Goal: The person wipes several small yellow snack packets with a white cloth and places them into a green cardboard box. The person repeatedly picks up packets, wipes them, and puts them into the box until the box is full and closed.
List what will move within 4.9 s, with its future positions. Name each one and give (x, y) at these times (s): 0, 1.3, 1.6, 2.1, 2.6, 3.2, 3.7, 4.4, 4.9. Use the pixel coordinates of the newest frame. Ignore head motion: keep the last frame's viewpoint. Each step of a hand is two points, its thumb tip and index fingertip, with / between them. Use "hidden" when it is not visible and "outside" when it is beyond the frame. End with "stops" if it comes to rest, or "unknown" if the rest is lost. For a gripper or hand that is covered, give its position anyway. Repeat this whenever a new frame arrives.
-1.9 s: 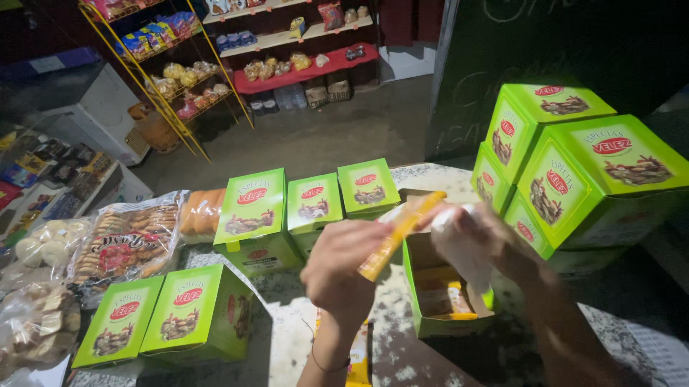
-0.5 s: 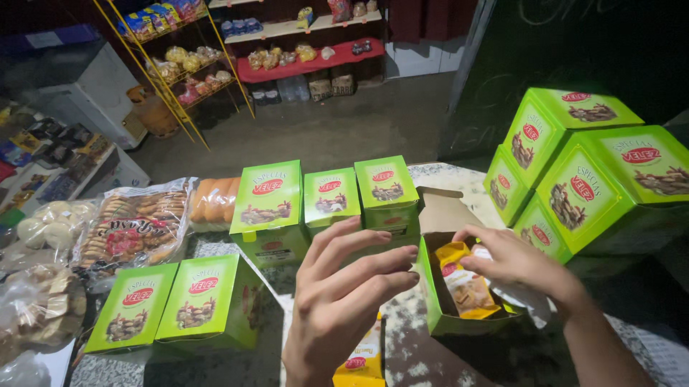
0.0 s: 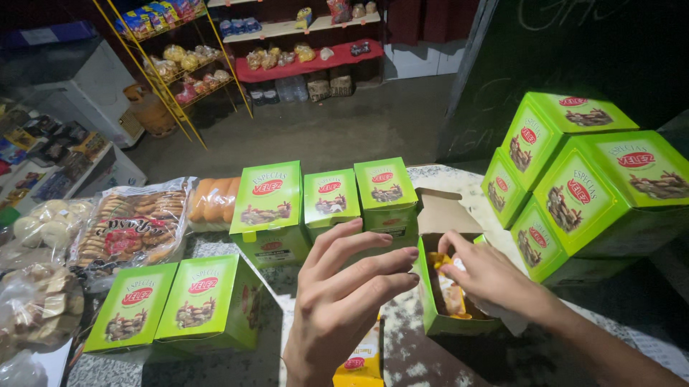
white cloth: (490, 299) (504, 259) (520, 219) (507, 202) (463, 225) (424, 233) (450, 208) (515, 203) (483, 215)
yellow snack packet: (360, 353) (360, 353) (349, 332) (360, 317) (409, 211) (384, 204) (395, 214) (437, 218) (423, 247)
left hand: (404, 281)/(412, 288) (405, 266)/(402, 265) (350, 326)/(352, 304) (378, 306)/(367, 311) (399, 223)/(383, 223) (355, 229)/(360, 185) (356, 222)/(375, 184) (410, 234)/(415, 206) (412, 216)/(430, 221)
right hand: (444, 277)/(446, 261) (466, 252)/(479, 230) (492, 234)/(523, 186) (504, 221)/(512, 183) (465, 224)/(451, 201) (403, 249)/(389, 226) (488, 266)/(441, 190) (477, 198)/(483, 189) (451, 210)/(458, 196)

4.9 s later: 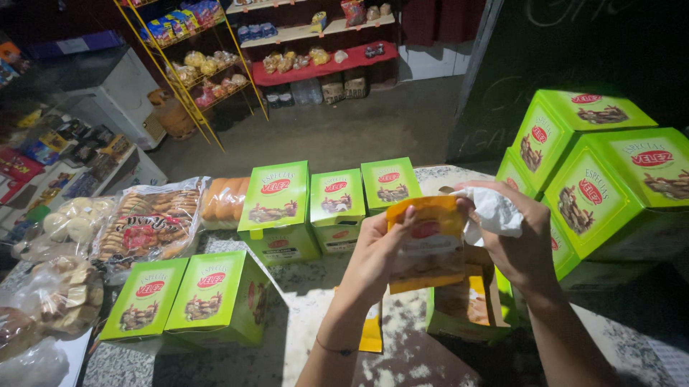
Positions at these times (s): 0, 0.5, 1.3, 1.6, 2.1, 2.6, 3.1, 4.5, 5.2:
white cloth: (491, 213) (444, 231) (448, 227) (440, 225) (423, 243) (393, 242) (549, 227) (393, 268) (415, 237)
yellow snack packet: (426, 243) (412, 230) (414, 227) (409, 221) (402, 214) (361, 212) (464, 192) (370, 199) (369, 195)
left hand: (416, 213)/(435, 218) (421, 232)/(429, 190) (410, 225)/(427, 189) (397, 223)/(435, 201) (375, 215)/(401, 185) (322, 207)/(338, 169) (446, 230)/(425, 192) (324, 209)/(383, 165) (336, 200)/(403, 169)
right hand: (458, 207)/(465, 193) (423, 254)/(432, 218) (431, 259)/(436, 217) (423, 249)/(418, 217) (404, 284)/(399, 246) (408, 267)/(369, 256) (523, 241)/(528, 210) (389, 266)/(392, 227) (413, 243)/(402, 210)

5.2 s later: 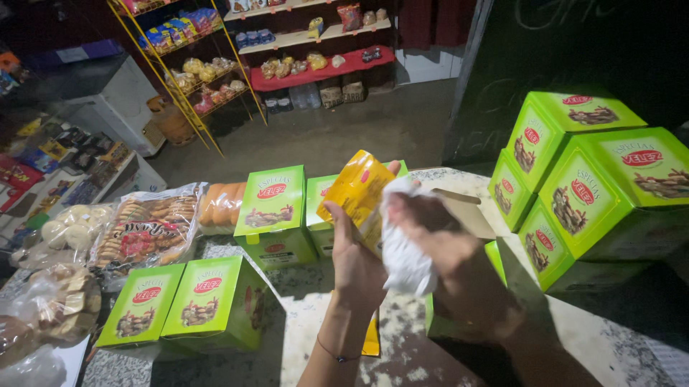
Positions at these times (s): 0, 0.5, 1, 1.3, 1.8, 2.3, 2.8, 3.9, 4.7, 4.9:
white cloth: (407, 242) (414, 244) (479, 194) (466, 237) (472, 240) (517, 235) (475, 270) (499, 236) (560, 205) (557, 204)
yellow snack packet: (361, 201) (386, 203) (413, 224) (392, 224) (441, 233) (481, 248) (462, 284) (476, 285) stops
yellow snack packet: (361, 326) (361, 326) (361, 326) (361, 326) (361, 326) (361, 326) (361, 326) (361, 326) (344, 328) (347, 328)
left hand: (328, 206)/(395, 174) (365, 221)/(420, 226) (378, 216)/(419, 208) (359, 218)/(362, 186) (378, 244)/(424, 193) (364, 223)/(359, 177) (351, 229)/(356, 180) (386, 228)/(389, 196) (350, 308)/(349, 294) (354, 315)/(349, 304)
right hand: (406, 248)/(394, 215) (407, 270)/(404, 223) (484, 224)/(467, 188) (471, 262)/(452, 245) (440, 244)/(444, 236) (497, 243)/(491, 228) (479, 284)/(474, 273) (471, 252)/(468, 235) (538, 216)/(563, 164) (535, 216)/(553, 166)

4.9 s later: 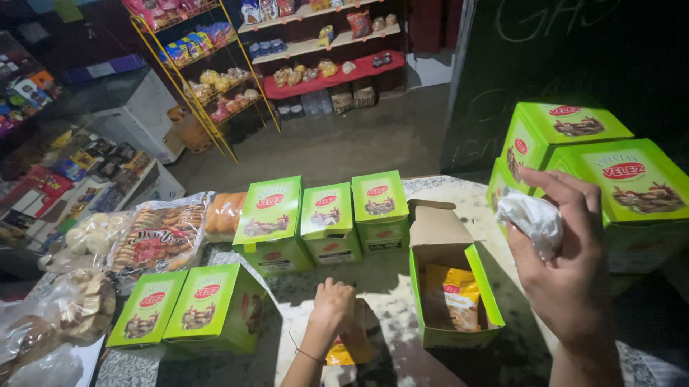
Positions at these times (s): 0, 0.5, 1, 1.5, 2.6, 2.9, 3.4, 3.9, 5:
white cloth: (531, 220) (481, 210) (426, 239) (458, 215) (390, 225) (415, 208) (400, 215) (364, 257) (381, 240)
yellow snack packet: (347, 334) (368, 241) (377, 222) (406, 240) (366, 219) (380, 226) (360, 220) (330, 216) (344, 224)
left hand: (353, 322)/(349, 310) (372, 237)/(366, 238) (358, 231)/(360, 238) (404, 242)/(400, 220) (347, 226)/(387, 212) (356, 227)/(402, 208) (328, 226)/(367, 197) (289, 225)/(315, 186) (306, 221)/(349, 190)
right hand: (511, 231)/(526, 183) (475, 232)/(466, 194) (454, 239)/(444, 212) (434, 231)/(439, 216) (380, 265)/(364, 233) (401, 258)/(390, 206) (401, 248)/(391, 213) (376, 286)/(347, 260) (377, 267)/(353, 249)

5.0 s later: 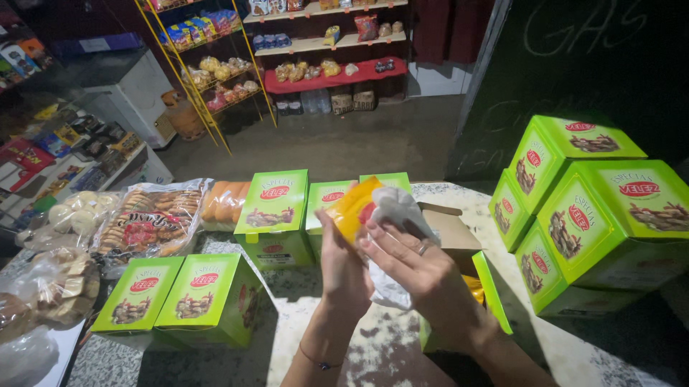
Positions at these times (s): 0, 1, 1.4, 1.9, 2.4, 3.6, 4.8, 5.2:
white cloth: (396, 239) (460, 240) (484, 219) (397, 254) (414, 230) (440, 208) (488, 260) (574, 238)
yellow snack packet: (357, 220) (389, 226) (353, 220) (347, 212) (366, 216) (424, 249) (468, 235) (500, 285)
left hand: (320, 215)/(364, 187) (367, 221)/(405, 210) (338, 214)/(370, 188) (325, 217)/(381, 188) (331, 219)/(390, 194) (382, 236)/(439, 237) (429, 255)/(425, 244) (453, 274)/(451, 272)
right hand: (389, 267)/(367, 247) (460, 246)/(451, 225) (477, 211)/(480, 205) (377, 304)/(383, 253) (395, 259)/(392, 226) (416, 254)/(427, 198) (461, 274)/(452, 246) (551, 237)/(538, 213)

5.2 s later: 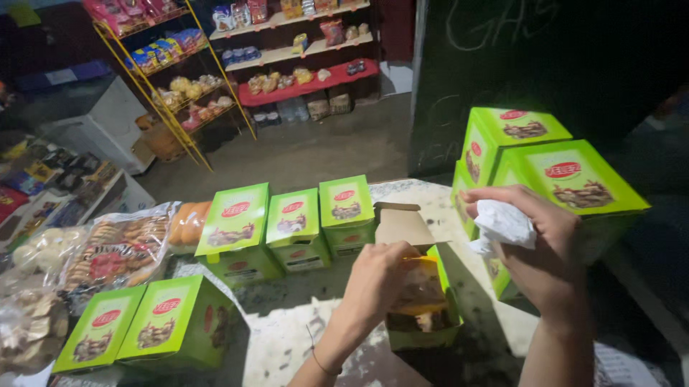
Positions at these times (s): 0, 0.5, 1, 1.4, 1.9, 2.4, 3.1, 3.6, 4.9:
white cloth: (502, 227) (509, 229) (501, 232) (494, 231) (497, 233) (484, 231) (436, 273) (452, 301) (393, 264)
yellow snack packet: (418, 284) (428, 293) (431, 297) (413, 302) (413, 302) (413, 302) hidden hidden hidden
green cardboard box: (420, 299) (420, 299) (420, 299) (420, 299) (421, 296) (411, 297) (377, 299) (380, 300) (372, 302)
left hand: (414, 271)/(411, 269) (400, 285)/(412, 288) (405, 294)/(411, 301) (403, 272)/(415, 274) (391, 250)/(398, 240) (367, 256)/(370, 248) (334, 298)/(342, 260) (364, 340)/(370, 292) (396, 342)/(357, 280)
right hand: (482, 228)/(468, 206) (482, 233)/(471, 209) (474, 234)/(464, 214) (469, 234)/(459, 213) (473, 237)/(460, 214) (459, 233)/(450, 213) (414, 279)/(403, 262) (424, 322)/(418, 296) (413, 295)/(377, 262)

